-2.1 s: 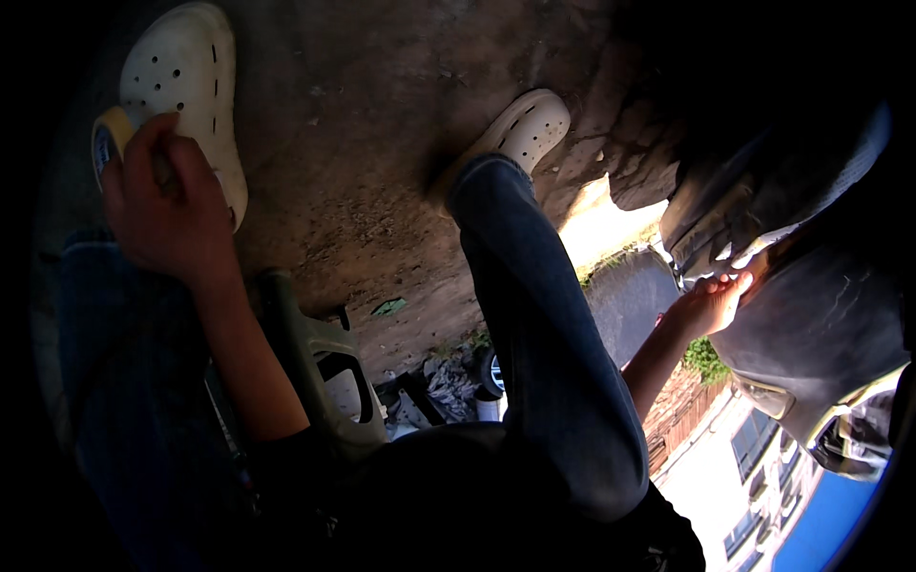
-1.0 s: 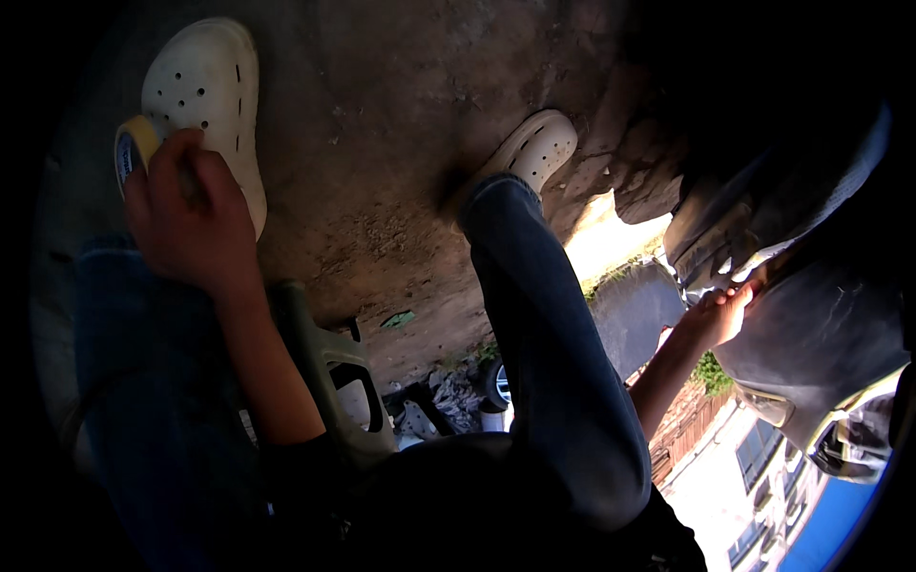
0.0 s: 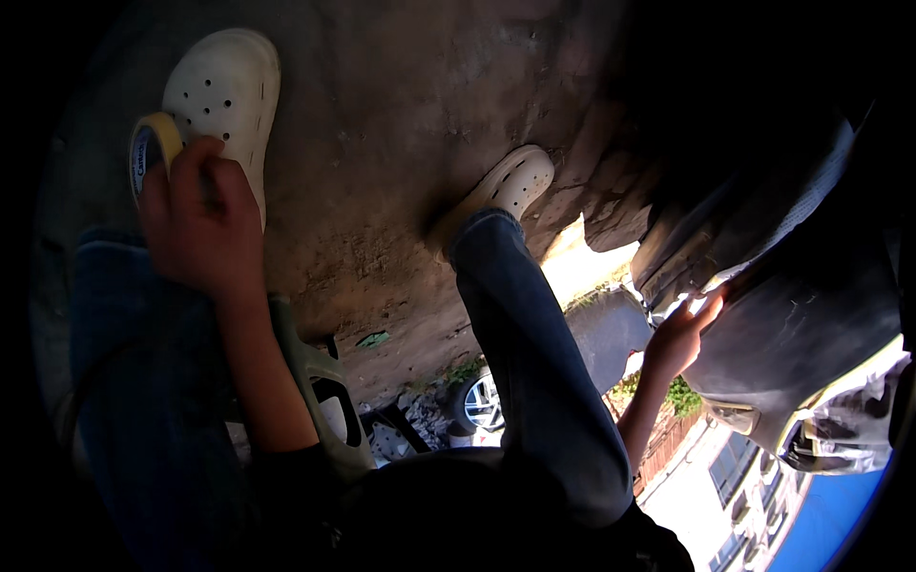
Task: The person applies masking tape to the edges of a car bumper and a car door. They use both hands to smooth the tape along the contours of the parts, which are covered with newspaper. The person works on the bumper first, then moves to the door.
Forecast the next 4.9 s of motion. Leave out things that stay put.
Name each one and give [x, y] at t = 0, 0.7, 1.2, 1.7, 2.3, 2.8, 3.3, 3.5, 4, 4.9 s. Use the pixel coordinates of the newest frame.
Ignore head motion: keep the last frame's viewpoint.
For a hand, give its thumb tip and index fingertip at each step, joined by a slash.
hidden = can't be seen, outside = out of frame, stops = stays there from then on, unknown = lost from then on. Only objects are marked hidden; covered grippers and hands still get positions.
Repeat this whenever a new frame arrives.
right hand: [685, 304]/[722, 291] [724, 238]/[795, 236] [745, 211]/[812, 225] [763, 173]/[839, 193] [795, 151]/[857, 175] [646, 279]/[708, 245] [755, 144]/[798, 121] [754, 128]/[802, 113] [770, 93]/[816, 86] [615, 262]/[675, 254]

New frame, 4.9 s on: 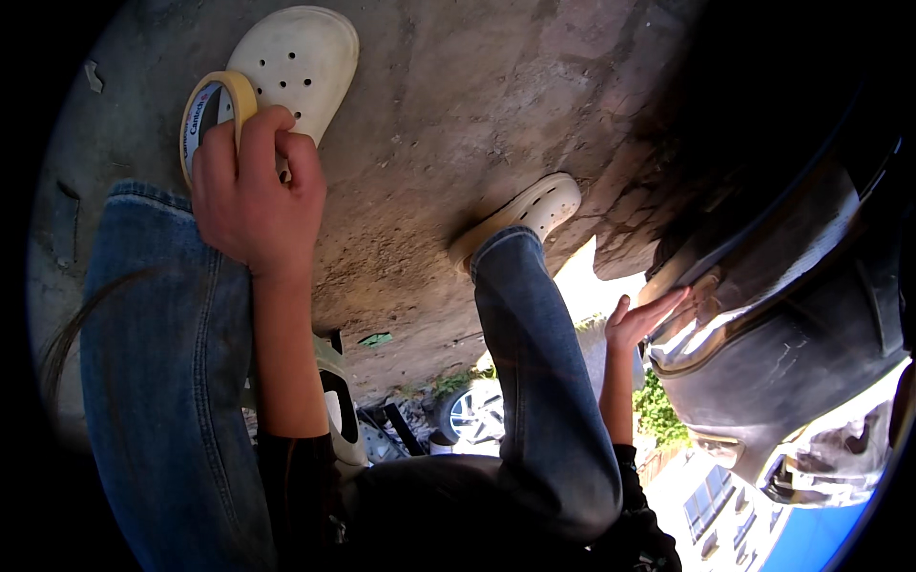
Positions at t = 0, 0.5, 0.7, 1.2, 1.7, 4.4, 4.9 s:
right hand: [624, 293]/[681, 292] [635, 301]/[685, 300] [631, 292]/[677, 291] [642, 336]/[645, 330] [660, 320]/[667, 308] outside unknown

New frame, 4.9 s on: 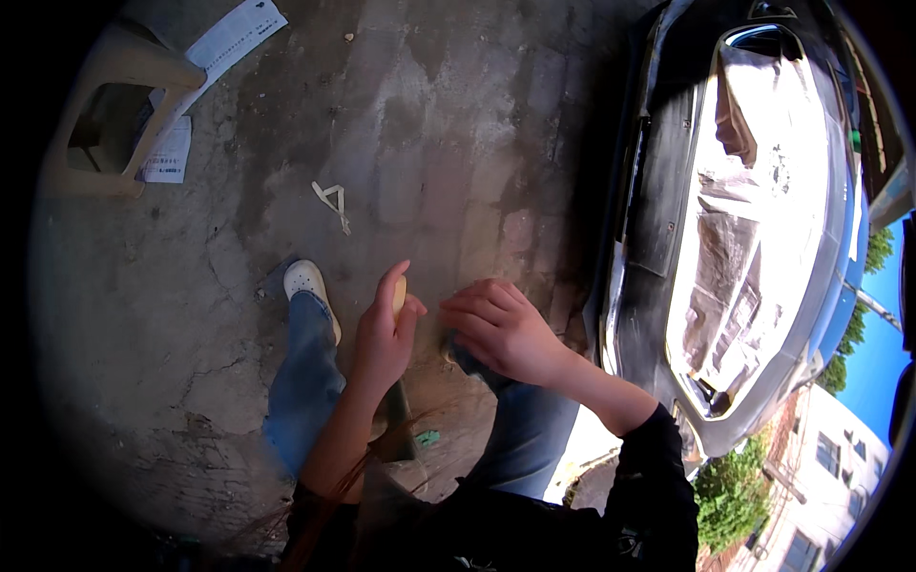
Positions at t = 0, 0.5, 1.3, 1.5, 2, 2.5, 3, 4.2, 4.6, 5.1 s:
roll of yellow masking tape: [398, 296] [438, 433] hidden hidden hidden hidden hidden hidden hidden hidden
left hand: [412, 309]/[405, 271] [435, 424]/[436, 404] unknown
right hand: [468, 340]/[452, 318] [450, 439]/[460, 412] unknown

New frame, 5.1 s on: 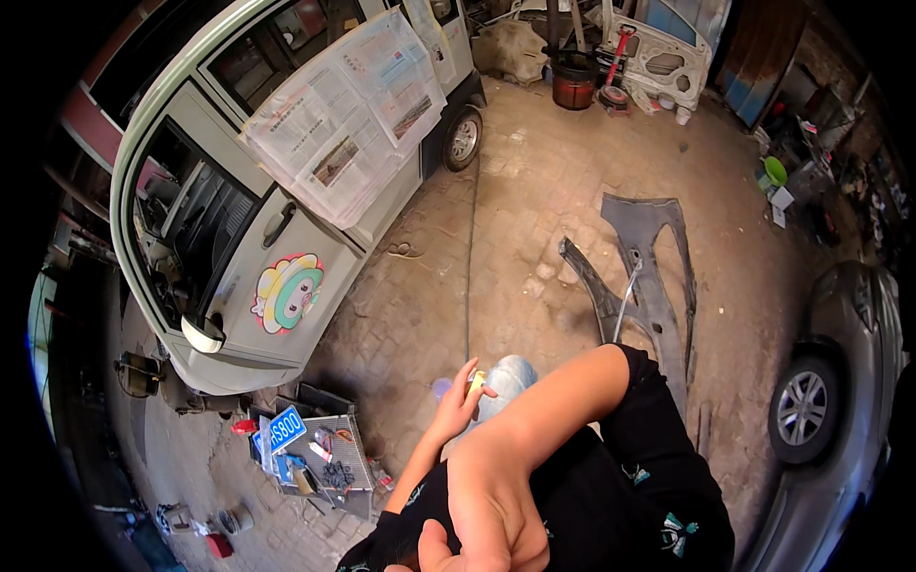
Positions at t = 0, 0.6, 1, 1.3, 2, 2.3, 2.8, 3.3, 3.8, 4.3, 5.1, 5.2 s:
roll of yellow masking tape: [475, 383] [479, 146] [467, 94] [437, 35] outside outside outside outside outside outside outside [452, 5]
narrow newspaper strip with taped edges: [429, 36] [429, 36] [429, 36] [429, 36] [397, 5] [397, 5] [397, 5] [400, 6] [405, 8] [410, 13] [428, 9] [436, 17]
left hand: [478, 390]/[472, 362] [486, 145]/[477, 133] [474, 91]/[467, 87] [437, 34]/[429, 30] outside outside outside outside outside outside outside outside
right hand: [429, 570]/[415, 544] [495, 36]/[484, 50] [476, 4]/[480, 10] outside outside outside outside outside outside outside outside outside

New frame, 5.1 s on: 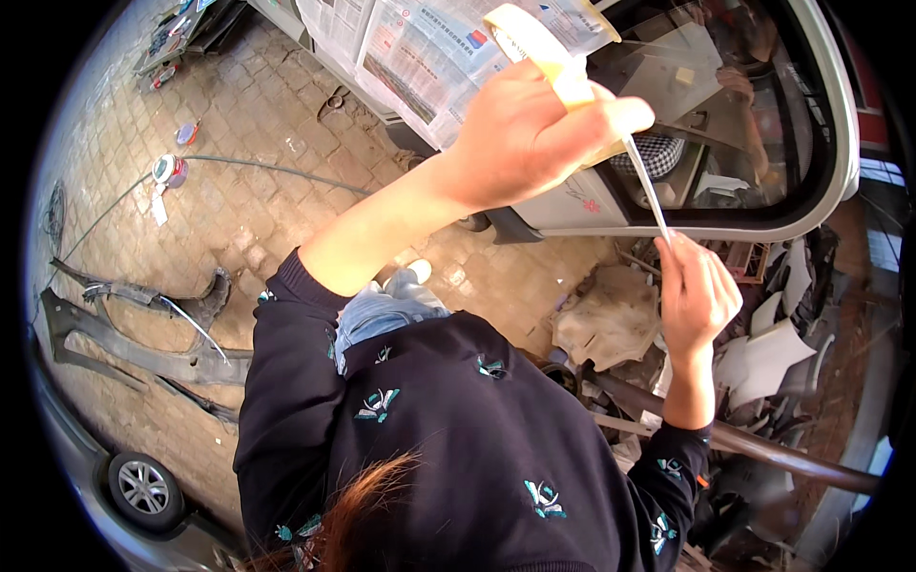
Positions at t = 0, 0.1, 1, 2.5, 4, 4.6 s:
roll of yellow masking tape: [541, 60] [482, 113] [538, 136] [535, 104] [539, 107] [541, 111]
narrow newspaper strip with taped edges: [624, 142] [589, 153] [641, 109] [617, 106] [616, 111] [637, 108]
left hand: [601, 127]/[625, 118] [556, 171]/[573, 160] [576, 140]/[577, 117] [574, 90]/[573, 85] [582, 89]/[576, 85] [580, 93]/[577, 93]
right hand: [663, 239]/[672, 235] [632, 261]/[638, 254] [814, 109]/[823, 115] [576, 87]/[579, 82] [592, 97]/[569, 88] [693, 45]/[721, 13]

